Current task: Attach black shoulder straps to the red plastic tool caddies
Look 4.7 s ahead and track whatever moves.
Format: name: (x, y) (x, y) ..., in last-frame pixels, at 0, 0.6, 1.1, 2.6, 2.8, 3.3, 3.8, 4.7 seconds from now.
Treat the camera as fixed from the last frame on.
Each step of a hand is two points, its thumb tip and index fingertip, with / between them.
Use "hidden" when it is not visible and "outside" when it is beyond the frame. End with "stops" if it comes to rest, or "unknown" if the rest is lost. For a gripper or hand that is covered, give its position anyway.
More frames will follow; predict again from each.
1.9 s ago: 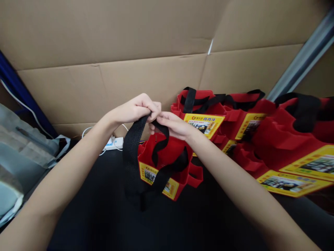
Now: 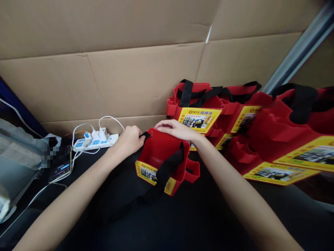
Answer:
red plastic tool caddy: (162, 162) (160, 168) (158, 168) (156, 168) (156, 167) (157, 166) (156, 164) (149, 162)
black shoulder strap: (151, 194) (154, 198) (156, 191) (161, 158) (163, 158) (167, 159) (167, 157) (141, 146)
left hand: (144, 136)/(139, 141) (145, 143)/(144, 144) (142, 143)/(140, 145) (137, 141)/(134, 146) (137, 140)/(134, 145) (143, 137)/(141, 139) (149, 139)/(152, 136) (129, 146)/(129, 151)
right hand: (158, 127)/(154, 128) (158, 133)/(154, 134) (164, 132)/(158, 133) (162, 137)/(156, 136) (160, 137)/(156, 140) (161, 136)/(156, 136) (160, 136)/(157, 138) (159, 144)/(156, 143)

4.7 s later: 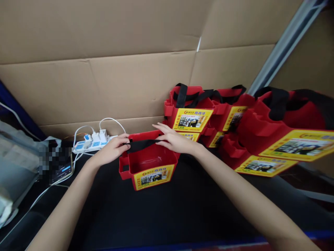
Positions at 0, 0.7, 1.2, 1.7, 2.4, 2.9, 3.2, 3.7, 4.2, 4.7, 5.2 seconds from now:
red plastic tool caddy: (150, 160) (150, 165) (144, 163) (147, 158) (148, 159) (151, 157) (150, 158) (154, 165) stops
black shoulder strap: (142, 145) (142, 146) (93, 153) (136, 183) (142, 187) (142, 143) (142, 146) (133, 155) (143, 153) (153, 165) (151, 155)
left hand: (131, 146)/(131, 151) (145, 149)/(144, 154) unknown
right hand: (158, 143)/(155, 142) (156, 146)/(151, 144) (158, 144)/(151, 142) (165, 145)/(155, 147) (159, 147)/(151, 146) (161, 137)/(156, 136) (158, 138)/(154, 134) (145, 156)/(134, 138) (177, 155)/(168, 146) (187, 171)/(198, 179) (147, 157)/(150, 160)

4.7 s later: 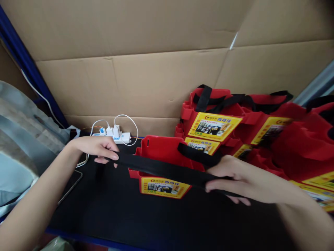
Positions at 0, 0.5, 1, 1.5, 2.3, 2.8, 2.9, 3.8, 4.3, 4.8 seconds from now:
red plastic tool caddy: (164, 169) (164, 169) (164, 169) (164, 169) (158, 167) (156, 166) (155, 166) (162, 167) stops
black shoulder strap: (164, 169) (163, 159) (168, 167) (177, 173) (172, 179) (164, 179) (165, 180) (173, 172) (173, 169) (174, 162)
left hand: (119, 158)/(115, 168) (146, 156)/(143, 160) (155, 183)/(163, 167) (120, 161)/(115, 169) (147, 138)/(147, 139) (141, 138)/(150, 142) (143, 140)/(148, 143) (132, 134)/(136, 134) (132, 137)/(138, 134) (131, 139)/(138, 135)
right hand: (203, 184)/(215, 195) (160, 160)/(162, 163) (180, 165)/(193, 179) (230, 184)/(234, 196) (155, 147)/(163, 157) (151, 144)/(152, 149) (150, 143)/(152, 147) (157, 138)/(155, 141) stops

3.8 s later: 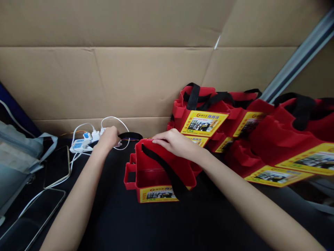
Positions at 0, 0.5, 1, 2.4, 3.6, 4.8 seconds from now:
red plastic tool caddy: (162, 172) (163, 172) (164, 172) (158, 196) (139, 217) (140, 210)
black shoulder strap: (170, 172) (170, 169) (170, 162) (156, 167) (142, 185) (142, 186)
right hand: (154, 140)/(150, 143) (154, 140)/(152, 145) (154, 140)/(152, 144) (162, 154)/(161, 162) (178, 161)/(166, 158) (163, 129)/(161, 125)

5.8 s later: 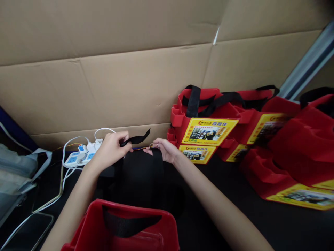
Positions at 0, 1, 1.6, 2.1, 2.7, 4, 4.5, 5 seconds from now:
red plastic tool caddy: (128, 230) (130, 232) (131, 235) (130, 235) (129, 235) (132, 238) stops
left hand: (128, 144)/(123, 146) (145, 141)/(145, 139) (144, 143)/(142, 139) (150, 151)/(152, 142) (147, 143)/(149, 134) (148, 157)/(150, 151) (143, 155)/(148, 152) (140, 145)/(143, 148)
right hand: (153, 143)/(155, 145) (142, 144)/(140, 144) (148, 143)/(136, 139) (150, 146)/(148, 148) (156, 130)/(156, 131) (154, 145)/(155, 151) (160, 133)/(161, 127) (150, 150)/(141, 148)

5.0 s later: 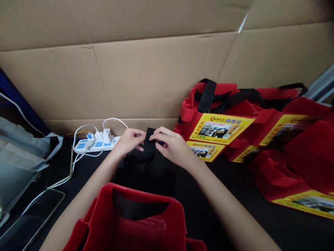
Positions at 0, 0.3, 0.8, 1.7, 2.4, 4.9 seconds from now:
red plastic tool caddy: (137, 219) (136, 219) (137, 218) (138, 216) (134, 236) (149, 229)
black shoulder strap: (137, 206) (137, 208) (137, 208) (139, 206) (139, 201) (147, 183)
left hand: (148, 136)/(151, 140) (148, 133)/(149, 135) (145, 127)/(145, 128) (131, 121)/(130, 118) (143, 125)/(141, 116) (133, 208)/(141, 212)
right hand: (158, 142)/(149, 140) (154, 142)/(150, 138) (150, 138)/(151, 132) (147, 158)/(145, 153) (150, 155)/(151, 156) (162, 202)/(156, 196)

